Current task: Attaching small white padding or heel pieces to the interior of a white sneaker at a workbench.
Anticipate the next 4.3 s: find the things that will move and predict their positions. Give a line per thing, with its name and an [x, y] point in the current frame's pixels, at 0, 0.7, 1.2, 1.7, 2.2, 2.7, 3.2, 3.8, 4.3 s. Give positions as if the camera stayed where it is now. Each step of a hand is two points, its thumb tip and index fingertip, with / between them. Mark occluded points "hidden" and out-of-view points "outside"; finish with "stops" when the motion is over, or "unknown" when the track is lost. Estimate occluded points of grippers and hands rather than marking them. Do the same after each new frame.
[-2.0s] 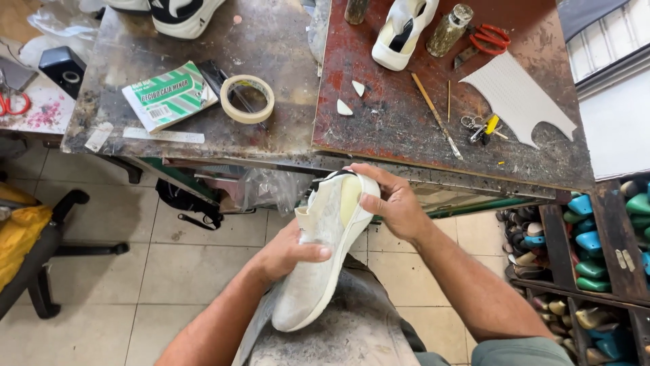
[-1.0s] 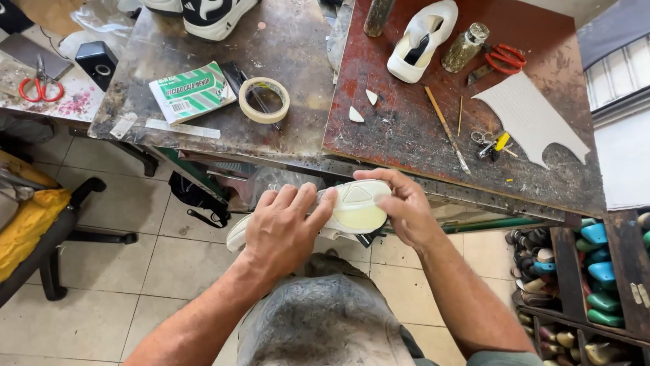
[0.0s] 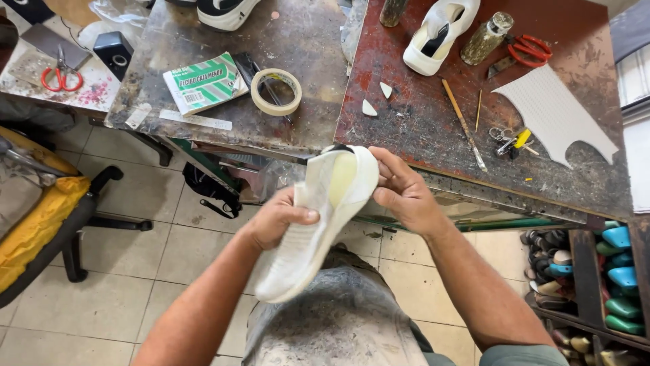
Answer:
white knit sneaker: [319, 222] [321, 245] [285, 181] [264, 143] [272, 131] [309, 83] [210, 48] [14, 159] [4, 186]
left hand: [320, 220]/[328, 199] [332, 230]/[328, 224] [303, 177]/[263, 137] [281, 134]/[237, 100] [274, 123]/[268, 96] [318, 88]/[336, 84] [201, 83]/[175, 52] outside outside
right hand: [372, 193]/[371, 148] [354, 199]/[353, 164] [366, 145]/[326, 89] [292, 152]/[294, 95] [309, 241]/[320, 202] [336, 133]/[307, 109] [232, 146]/[236, 80] [116, 147]/[98, 73] [77, 207]/[6, 142]

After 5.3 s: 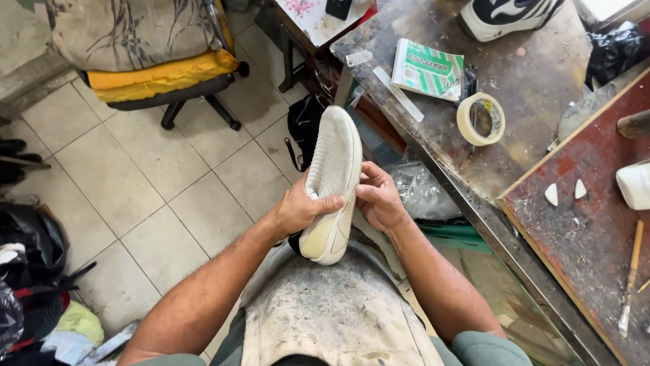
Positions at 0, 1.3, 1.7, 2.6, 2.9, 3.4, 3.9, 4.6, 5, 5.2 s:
white knit sneaker: [331, 185] [478, 109] [564, 57] [542, 69] stops
white knit sneaker: [636, 185] [636, 185] [636, 185] outside [572, 222] [485, 233] [447, 251] [454, 255] [450, 252] [449, 251]
left hand: [359, 197]/[333, 166] [505, 130]/[483, 95] [593, 71]/[582, 39] [543, 129]/[577, 92] [553, 171]/outside [473, 271]/[496, 223] [519, 227]/[543, 184] [521, 238]/[539, 187] [512, 231]/[524, 177] [515, 233]/[530, 180]
right hand: [358, 187]/[351, 168] [479, 227]/[487, 201] [561, 253]/[571, 246] [626, 220]/outside outside [516, 252]/[563, 227] [532, 247]/[519, 216] [522, 238]/[525, 215] [509, 258]/[517, 208] [509, 242]/[513, 208]

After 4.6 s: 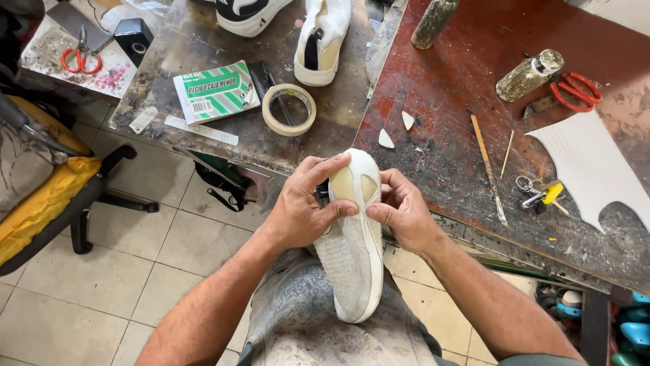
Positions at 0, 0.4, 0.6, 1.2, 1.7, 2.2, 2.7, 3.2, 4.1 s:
white knit sneaker: [351, 236] [345, 236] [343, 237] [347, 242] [328, 214] [311, 147] [309, 139] stops
small white triangular piece: [386, 138] [386, 138] [386, 138] [386, 138] [386, 138] [386, 138] [404, 135] [403, 141] [404, 140]
left hand: [355, 212]/[344, 156] [346, 209]/[332, 153] [346, 211]/[333, 154] [349, 217]/[336, 158] [352, 219]/[300, 128] [326, 165]/[344, 66] [332, 158]/[358, 74] [339, 159]/[353, 95] [336, 162]/[344, 88]
right hand: [363, 207]/[363, 180] [359, 233]/[350, 179] [356, 217]/[349, 180] [361, 208]/[361, 185] [378, 189]/[384, 157] [385, 151]/[396, 114] [415, 135]/[421, 121] [412, 141]/[415, 129] [411, 127]/[415, 94]

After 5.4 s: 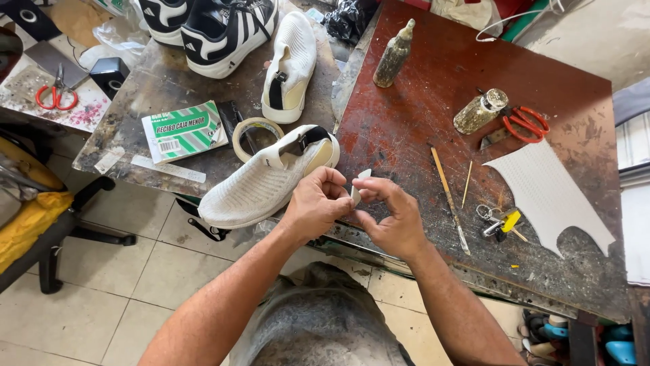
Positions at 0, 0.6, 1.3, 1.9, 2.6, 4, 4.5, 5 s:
white knit sneaker: [268, 177] [273, 176] [309, 224] [306, 272] [298, 278] stops
small white triangular piece: [354, 195] [355, 193] [357, 193] [335, 231] [327, 235] [320, 226] [321, 223] [318, 227]
left hand: [351, 204]/[347, 186] [316, 168]/[310, 115] [337, 183]/[337, 136] [328, 233]/[326, 183] [326, 236]/[311, 192] [313, 229]/[301, 190] [317, 234]/[302, 190] [315, 224]/[298, 196]
right hand: [354, 207]/[363, 180] [353, 198]/[365, 182] [353, 202]/[363, 181] [331, 247]/[324, 221] [329, 244]/[313, 221] [325, 238]/[330, 216] [328, 228]/[334, 213] [323, 233]/[329, 220]

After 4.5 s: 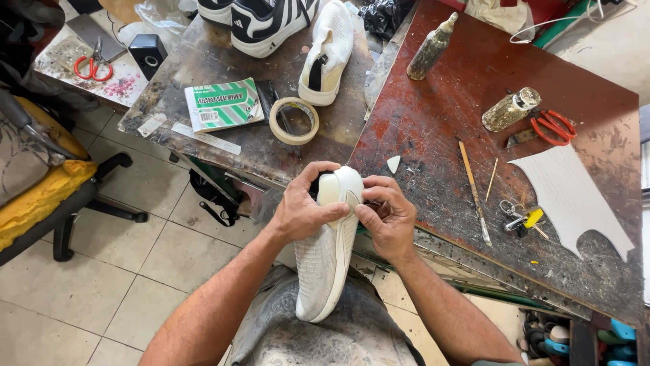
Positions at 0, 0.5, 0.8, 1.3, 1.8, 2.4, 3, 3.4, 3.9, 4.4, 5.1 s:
white knit sneaker: [328, 244] [326, 246] [323, 246] [326, 248] [320, 247] [321, 245] [320, 246] [323, 251] [337, 172] [335, 145] [362, 130]
small white triangular piece: [351, 200] [348, 204] [345, 206] [348, 211] [339, 207] [342, 207] [339, 206] [344, 213] hidden hidden hidden
small white triangular piece: [393, 164] [393, 164] [393, 164] [393, 164] [393, 164] [393, 164] [393, 164] [393, 164] [393, 164] [393, 164] [408, 168]
left hand: [348, 209]/[336, 167] [347, 200]/[331, 173] [347, 202]/[328, 176] [333, 216]/[327, 178] [321, 210]/[316, 173] [327, 211]/[323, 172] [322, 211]/[318, 172] [332, 220]/[329, 177] [379, 260]/[397, 266] [338, 186]/[310, 140] [355, 150]/[342, 117]
right hand: [359, 205]/[366, 192] [355, 208]/[360, 197] [351, 209]/[358, 196] [347, 205]/[355, 181] [337, 213]/[344, 174] [346, 197]/[351, 177] [338, 214]/[346, 178] [344, 202]/[355, 188] [396, 225]/[371, 179] [348, 243]/[358, 186] [401, 175]/[407, 157]

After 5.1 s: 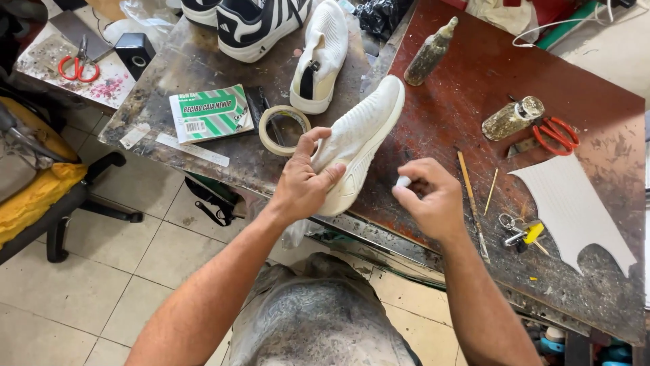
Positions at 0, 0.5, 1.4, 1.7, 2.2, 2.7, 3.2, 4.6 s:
white knit sneaker: [355, 144] [364, 141] [362, 137] [363, 138] [362, 138] [364, 138] [366, 140] [370, 144]
small white triangular piece: [403, 182] [383, 200] [367, 201] stops
left hand: [347, 166]/[334, 130] [357, 177]/[339, 144] [355, 188]/[333, 154] [355, 187]/[334, 153] [361, 192]/[334, 155] [362, 194]/[333, 154] [355, 192]/[335, 157] [367, 199]/[342, 152]
right hand: [397, 188]/[403, 170] [374, 214]/[397, 193] [358, 216]/[388, 192] [356, 218]/[387, 193] [367, 213]/[375, 193] [370, 213]/[389, 187] [367, 214]/[389, 189] [389, 196]/[401, 181]

